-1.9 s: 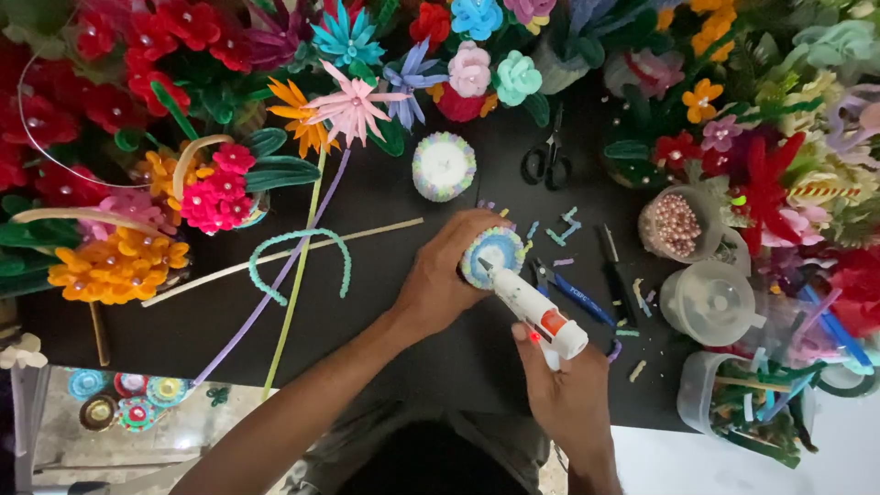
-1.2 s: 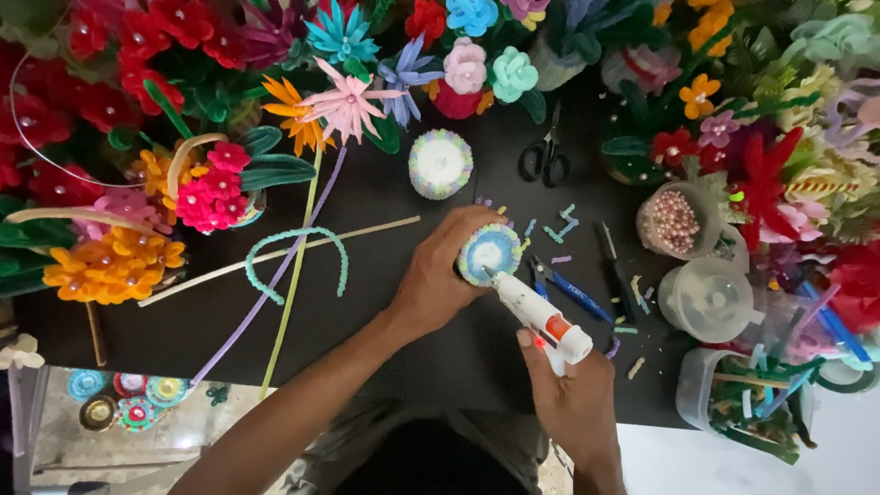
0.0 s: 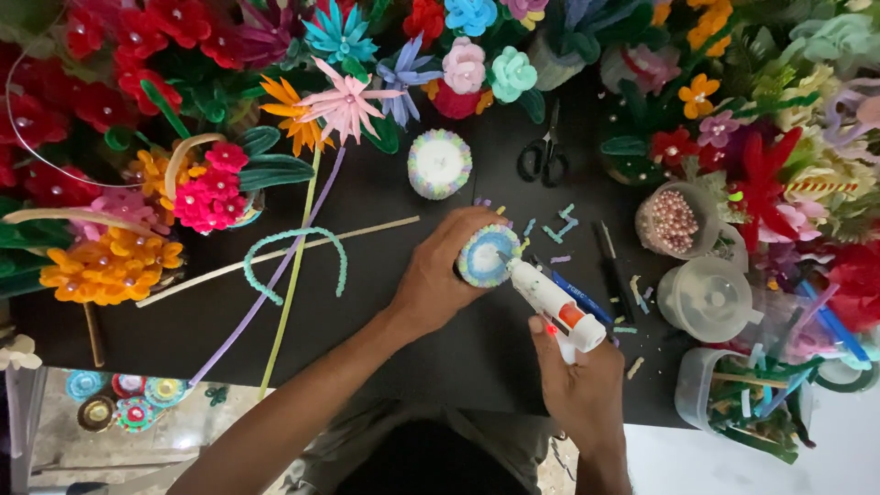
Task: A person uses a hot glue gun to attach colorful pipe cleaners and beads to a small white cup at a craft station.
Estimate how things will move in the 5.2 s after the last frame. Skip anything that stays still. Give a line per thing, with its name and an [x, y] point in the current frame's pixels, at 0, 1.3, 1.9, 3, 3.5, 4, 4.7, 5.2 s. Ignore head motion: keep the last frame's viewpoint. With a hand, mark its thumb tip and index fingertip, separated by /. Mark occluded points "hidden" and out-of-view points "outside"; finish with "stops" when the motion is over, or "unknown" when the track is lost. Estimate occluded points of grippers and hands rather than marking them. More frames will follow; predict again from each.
small cup wrapped in pastel pipe cleaners with blue ring: [488, 256] [488, 255] [488, 254] [561, 294] [518, 303] [495, 256] [516, 252] [514, 248]
white hot glue gun: [557, 305] [543, 312] [551, 318] [537, 343] [525, 335] [591, 353] [573, 318] [567, 313]
left hand: [504, 279]/[504, 222] [503, 281]/[503, 223] [507, 283]/[503, 224] [586, 306]/[589, 236] [550, 330]/[533, 245] [528, 279]/[510, 208] [543, 269]/[537, 211] [539, 268]/[533, 206]
right hand: [532, 330]/[544, 312] [518, 337]/[526, 328] [530, 340]/[535, 360] [507, 326]/[497, 372] [497, 321]/[486, 358] [559, 367]/[557, 369] [537, 338]/[562, 310] [536, 338]/[571, 307]

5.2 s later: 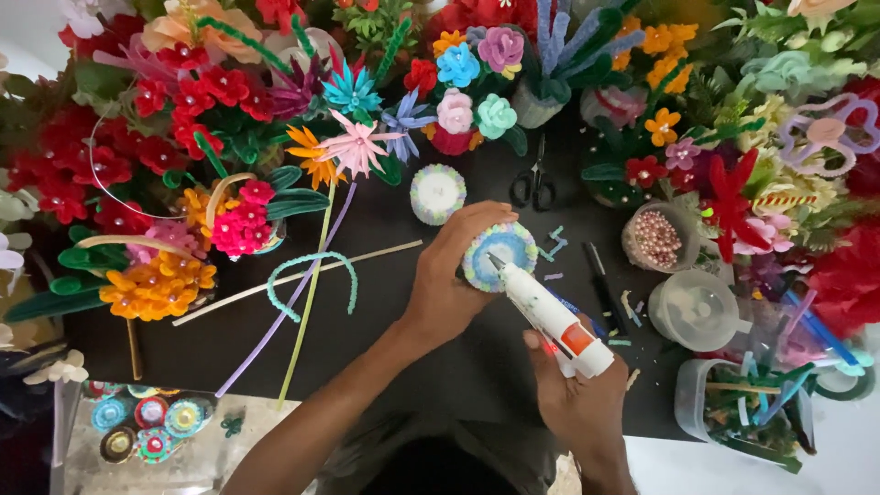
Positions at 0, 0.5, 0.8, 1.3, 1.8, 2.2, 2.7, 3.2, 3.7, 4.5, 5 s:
small cup wrapped in pastel pipe cleaners with blue ring: [499, 256] [498, 254] [496, 253] [485, 247] [380, 245] [408, 286] [441, 333] [441, 349] [456, 354] [452, 348] [452, 348]
white hot glue gun: [555, 319] [553, 323] [552, 324] [572, 327] [507, 287] [498, 284] [496, 292] [498, 299] stops
curved purple pipe cleaner piece: [598, 362] [598, 362] [598, 362] [598, 362] [598, 362] [598, 362] [598, 362] [589, 363] [553, 357] [448, 359] [451, 388]
left hand: [522, 273]/[512, 219] [524, 277]/[508, 219] [529, 278]/[504, 216] [524, 272]/[491, 208] [434, 266]/[380, 197] [461, 335]/[419, 242] [466, 375]/[439, 296] [475, 383]/[436, 322] [483, 382]/[449, 323] [449, 371]/[456, 386] [448, 383]/[448, 395]
right hand: [528, 342]/[562, 316] [526, 346]/[561, 317] [526, 348]/[558, 323] [552, 333]/[538, 358] [483, 297]/[484, 334] [474, 297]/[490, 339] [494, 310]/[523, 328] [585, 385]/[596, 358] [566, 379]/[569, 369] [453, 389]/[455, 383] [462, 403]/[465, 392]

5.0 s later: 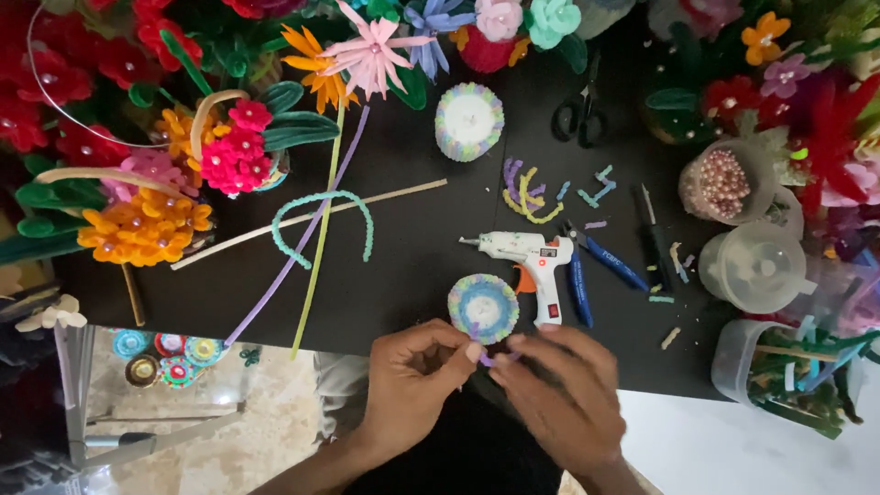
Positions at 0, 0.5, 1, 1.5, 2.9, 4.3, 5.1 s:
small cup wrapped in pastel pipe cleaners with blue ring: [483, 308] [483, 308] [488, 311] [512, 275] [527, 250] [522, 257] [523, 260]
curved purple pipe cleaner piece: [485, 357] [498, 350] [493, 331] [531, 315] [531, 274] stops
left hand: [479, 347]/[478, 360] [483, 347]/[481, 354] [493, 339]/[469, 273] [542, 303]/[523, 215] [523, 261]/[520, 212] [516, 255]/[520, 203] [516, 260]/[517, 205]
right hand: [495, 370]/[499, 360] [516, 337]/[505, 338] [516, 322]/[511, 321] [570, 310]/[562, 314] [559, 277]/[555, 293] [551, 269]/[558, 262] [557, 271]/[558, 261]

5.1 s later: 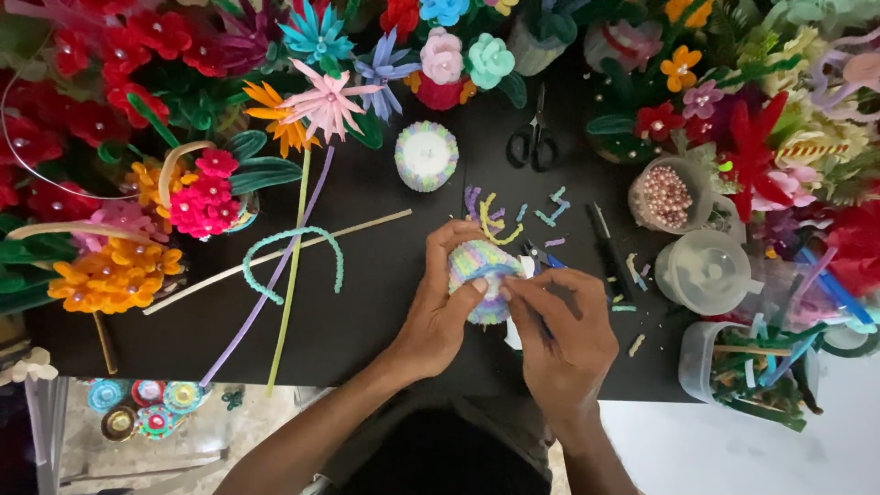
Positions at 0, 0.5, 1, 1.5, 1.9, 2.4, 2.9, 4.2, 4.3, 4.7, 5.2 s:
small cup wrapped in pastel pipe cleaners with blue ring: [484, 281] [487, 281] [489, 281] [496, 287] [497, 282] [496, 281] [495, 283] [497, 294] [495, 295] [486, 293] [485, 301]
left hand: [477, 281]/[475, 230] [479, 283]/[477, 230] [486, 297]/[484, 238] [478, 277]/[496, 237] [480, 288]/[490, 241] [478, 283]/[486, 240] [488, 304]/[492, 245] [490, 295]/[501, 251] [488, 298]/[500, 252] [474, 295]/[488, 250] [474, 312]/[488, 263]
right hand: [515, 289]/[514, 280] [503, 308]/[512, 283] [501, 314]/[512, 287] [512, 314]/[528, 293] [498, 319]/[500, 304] [493, 316]/[494, 302] [490, 322]/[499, 310] [510, 324]/[524, 287] [509, 323]/[523, 289] [493, 348]/[498, 320] [501, 335]/[510, 300]

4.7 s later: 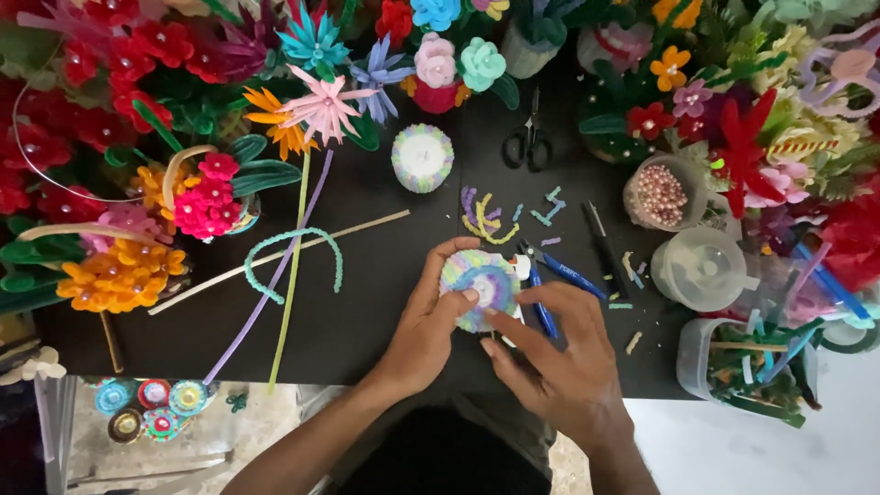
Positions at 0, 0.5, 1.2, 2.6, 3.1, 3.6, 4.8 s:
small cup wrapped in pastel pipe cleaners with blue ring: [478, 289] [478, 297] [406, 316] [442, 311] stops
curved purple pipe cleaner piece: [485, 298] [484, 305] [411, 325] hidden hidden hidden [447, 324]
short light blue pipe cleaner piece: [517, 213] [517, 213] [517, 213] [441, 319] [452, 312] [456, 322] [448, 311]
left hand: [468, 292]/[481, 248] [468, 309]/[482, 260] [440, 350]/[407, 285] [443, 325]/[447, 311] [448, 321]/[449, 307] [458, 314]/[449, 303] [456, 343]/[438, 304]
right hand: [486, 343]/[490, 315] [494, 330]/[502, 296] [585, 239]/[581, 230] [463, 332]/[446, 314] [467, 320]/[467, 313] [464, 318]/[468, 311] [456, 320]/[459, 313]

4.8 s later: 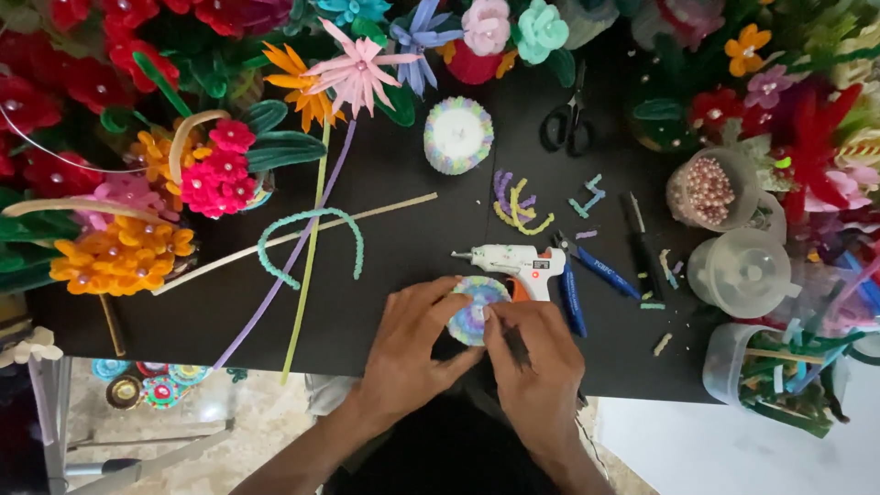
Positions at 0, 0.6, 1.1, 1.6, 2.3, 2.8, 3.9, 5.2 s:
right hand: [488, 319]/[490, 311] [492, 316]/[493, 306] [490, 316]/[495, 302] [491, 325]/[494, 305] [495, 323]/[497, 311] [491, 304]/[493, 295] [494, 337]/[497, 310] [500, 330]/[493, 307]

